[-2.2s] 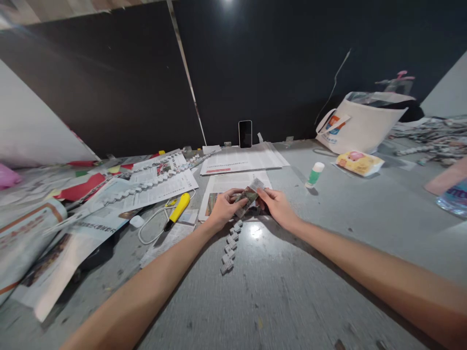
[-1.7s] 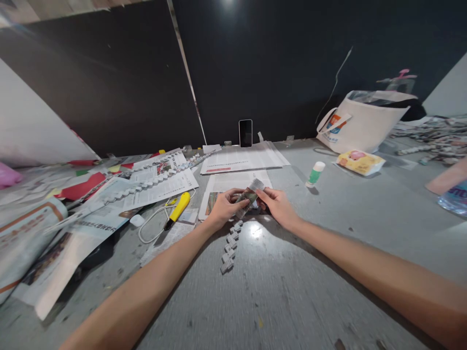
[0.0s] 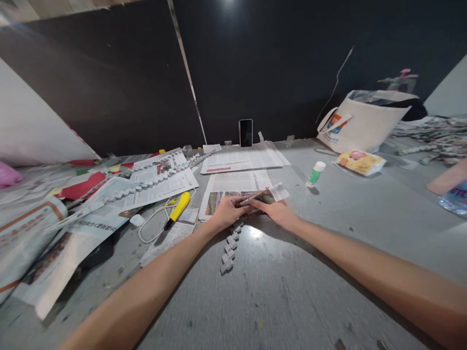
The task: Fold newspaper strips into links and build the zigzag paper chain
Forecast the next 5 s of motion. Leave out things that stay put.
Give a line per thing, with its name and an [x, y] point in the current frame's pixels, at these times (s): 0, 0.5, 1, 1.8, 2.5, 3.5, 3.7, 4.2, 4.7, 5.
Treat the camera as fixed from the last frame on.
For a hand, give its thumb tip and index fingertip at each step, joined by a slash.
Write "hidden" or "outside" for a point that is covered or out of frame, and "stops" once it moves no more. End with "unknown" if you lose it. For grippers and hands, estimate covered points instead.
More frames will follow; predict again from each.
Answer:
folded newspaper strip: [263, 196] [256, 197] [251, 195] [251, 197] [253, 196] [257, 198] [259, 199] [252, 198] stops
left hand: [255, 206]/[252, 207] [251, 200]/[247, 204] [244, 193]/[238, 194] [251, 199]/[249, 195] [252, 198]/[249, 209] [253, 199]/[243, 213] [251, 198]/[242, 212] [241, 190]/[243, 188] [243, 190]/[244, 196] [248, 194]/[250, 200]
right hand: [250, 199]/[256, 204] [267, 180]/[265, 188] [261, 185]/[266, 196] [260, 190]/[256, 189] [255, 191]/[262, 208] [255, 191]/[267, 205] [266, 182]/[265, 192] [265, 184]/[262, 185] [264, 190]/[261, 190] [263, 191]/[259, 192]

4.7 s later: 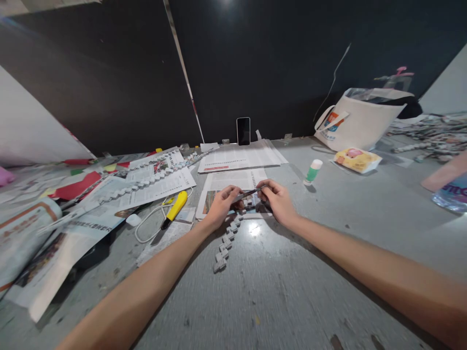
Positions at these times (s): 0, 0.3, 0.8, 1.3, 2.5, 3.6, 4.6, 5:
left hand: [240, 189]/[242, 194] [245, 192]/[247, 199] [245, 193]/[248, 200] [250, 200]/[248, 201] [250, 198]/[247, 212] [249, 200]/[247, 214] [247, 194]/[242, 210] [246, 193]/[240, 209]
right hand: [261, 189]/[258, 189] [260, 190]/[256, 190] [258, 190]/[255, 191] [251, 191]/[247, 193] [248, 192]/[256, 205] [255, 197]/[242, 190] [251, 190]/[250, 198] [250, 191]/[252, 200]

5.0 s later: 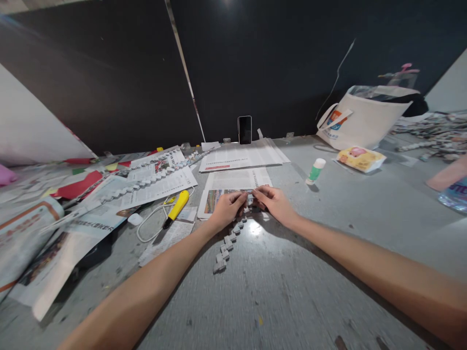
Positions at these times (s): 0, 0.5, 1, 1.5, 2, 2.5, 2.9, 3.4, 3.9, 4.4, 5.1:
left hand: [248, 193]/[242, 208] [249, 194]/[248, 204] [251, 198]/[250, 203] [247, 192]/[245, 202] [246, 192]/[245, 201] [247, 193]/[245, 199] [250, 196]/[246, 201] [249, 195]/[244, 203] [244, 188]/[245, 196] [246, 192]/[243, 205] [246, 193]/[242, 205]
right hand: [252, 191]/[254, 200] [253, 191]/[262, 204] [248, 199]/[253, 210] [250, 196]/[258, 209] [249, 196]/[257, 209] [247, 197]/[251, 199] [249, 196]/[249, 198] [247, 196]/[252, 200] [255, 190]/[256, 191] [253, 194]/[252, 197] [246, 199]/[249, 205]

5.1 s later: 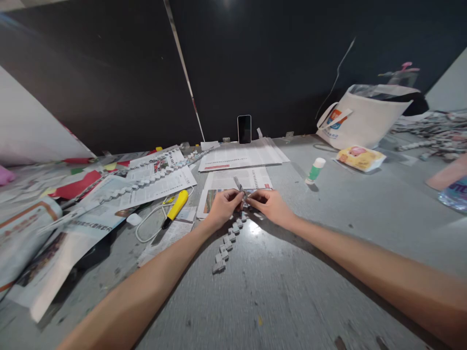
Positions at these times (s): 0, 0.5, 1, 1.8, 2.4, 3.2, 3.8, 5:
right hand: [246, 199]/[248, 205] [246, 198]/[249, 204] [245, 200]/[246, 208] [252, 191]/[250, 197] [255, 193]/[245, 185] [252, 198]/[241, 186] [252, 192]/[246, 194] [250, 194]/[258, 206]

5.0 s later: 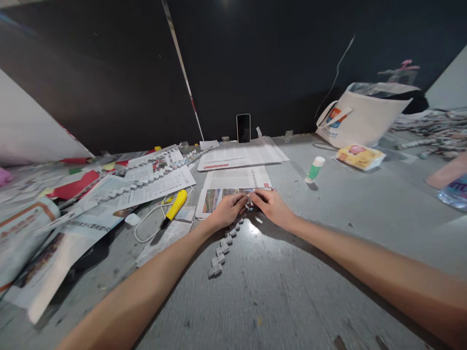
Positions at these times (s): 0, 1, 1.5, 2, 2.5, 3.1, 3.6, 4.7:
left hand: [250, 196]/[242, 209] [251, 199]/[251, 204] [250, 197]/[248, 205] [249, 196]/[246, 203] [249, 196]/[247, 203] [249, 198]/[250, 202] [248, 201]/[246, 204] [249, 196]/[244, 205]

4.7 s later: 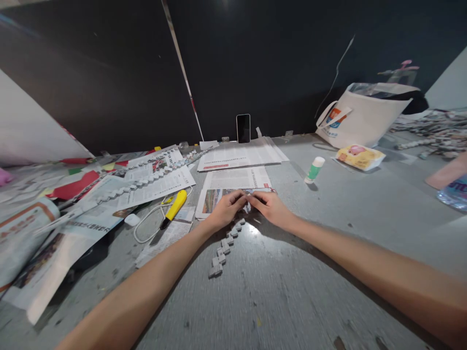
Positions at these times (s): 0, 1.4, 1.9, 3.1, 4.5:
folded newspaper strip: [247, 197] [233, 192] [238, 187] [243, 191] [245, 192]
short zigzag paper chain: [228, 241] [260, 253] [255, 232] [236, 236] [238, 237]
left hand: [248, 197]/[244, 206] [233, 186]/[233, 200] [242, 188]/[240, 189] [243, 193]/[244, 186] [245, 195]/[246, 188]
right hand: [246, 197]/[255, 209] [241, 228]/[245, 230] [246, 218]/[245, 223] [249, 196]/[249, 191] [251, 192]/[250, 200]

